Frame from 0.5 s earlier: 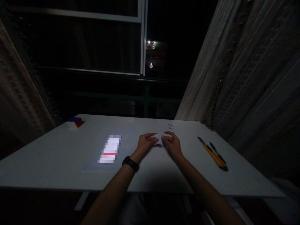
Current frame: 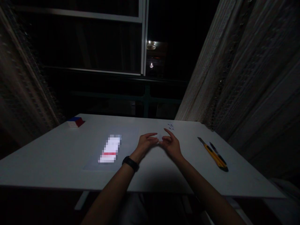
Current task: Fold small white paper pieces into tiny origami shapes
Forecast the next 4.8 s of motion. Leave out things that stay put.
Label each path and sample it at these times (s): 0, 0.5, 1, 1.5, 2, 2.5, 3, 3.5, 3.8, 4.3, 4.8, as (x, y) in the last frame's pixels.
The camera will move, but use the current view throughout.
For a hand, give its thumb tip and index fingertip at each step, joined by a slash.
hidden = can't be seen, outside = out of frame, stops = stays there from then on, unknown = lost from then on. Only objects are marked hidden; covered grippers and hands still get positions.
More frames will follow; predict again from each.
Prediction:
left hand: (159, 140)/(157, 134) (159, 140)/(157, 135) (156, 140)/(156, 133) (158, 136)/(156, 139) (155, 135)/(155, 139) (156, 136)/(156, 140) (157, 136)/(156, 140) (157, 138)/(157, 140) (157, 139)/(156, 135) (157, 140)/(157, 135) (158, 139)/(159, 136)
right hand: (160, 142)/(164, 130) (160, 143)/(160, 133) (160, 144)/(160, 138) (158, 148)/(157, 140) (158, 147)/(156, 142) (158, 146)/(157, 142) (158, 146)/(157, 141) (158, 143)/(158, 141) (158, 142)/(158, 141) (159, 141)/(161, 135) (160, 141)/(163, 134)

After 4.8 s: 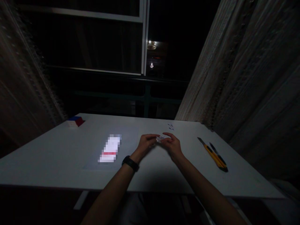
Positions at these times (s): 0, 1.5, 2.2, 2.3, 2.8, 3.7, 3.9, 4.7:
small folded white paper: (161, 139) (156, 144) stops
left hand: (158, 139)/(159, 136) (158, 139)/(157, 140) (160, 142)/(158, 142) (160, 142)/(158, 143) (159, 140)/(157, 141) (159, 139)/(158, 141) (159, 138)/(158, 141) (157, 137)/(156, 144)
right hand: (161, 141)/(163, 134) (154, 145)/(155, 151) (155, 147)/(157, 152) (155, 147)/(156, 153) (154, 148)/(158, 153) (154, 145)/(158, 151) (155, 144)/(156, 149) (158, 142)/(156, 148)

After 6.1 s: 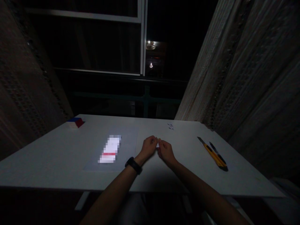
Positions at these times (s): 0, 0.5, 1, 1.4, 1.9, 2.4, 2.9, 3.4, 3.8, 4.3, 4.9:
left hand: (157, 139)/(155, 144) (157, 139)/(156, 145) (158, 139)/(156, 145) (159, 139)/(157, 145) (158, 135)/(160, 143) (163, 144)/(159, 139) (162, 148)/(160, 141) (164, 145)/(161, 147) (164, 146)/(160, 148) (162, 142)/(160, 147) (161, 139)/(159, 147)

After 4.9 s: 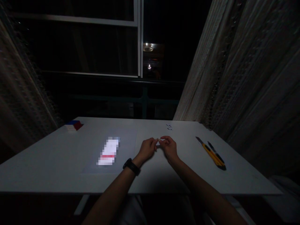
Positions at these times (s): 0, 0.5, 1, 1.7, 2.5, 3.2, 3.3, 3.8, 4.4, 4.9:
left hand: (158, 140)/(157, 148) (155, 136)/(156, 146) (156, 138)/(156, 138) (156, 137)/(156, 139) (157, 142)/(156, 138) (159, 142)/(157, 139) (158, 140)/(155, 139) (157, 140)/(155, 138) (160, 144)/(157, 137) (159, 144)/(157, 140)

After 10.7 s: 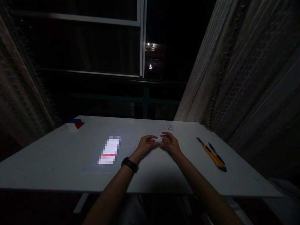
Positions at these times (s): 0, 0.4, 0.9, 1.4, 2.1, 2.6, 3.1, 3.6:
right hand: (160, 144)/(163, 135) (159, 143)/(161, 140) (158, 145)/(161, 143) (158, 144)/(161, 143) (158, 143)/(161, 143) (158, 144)/(160, 142) stops

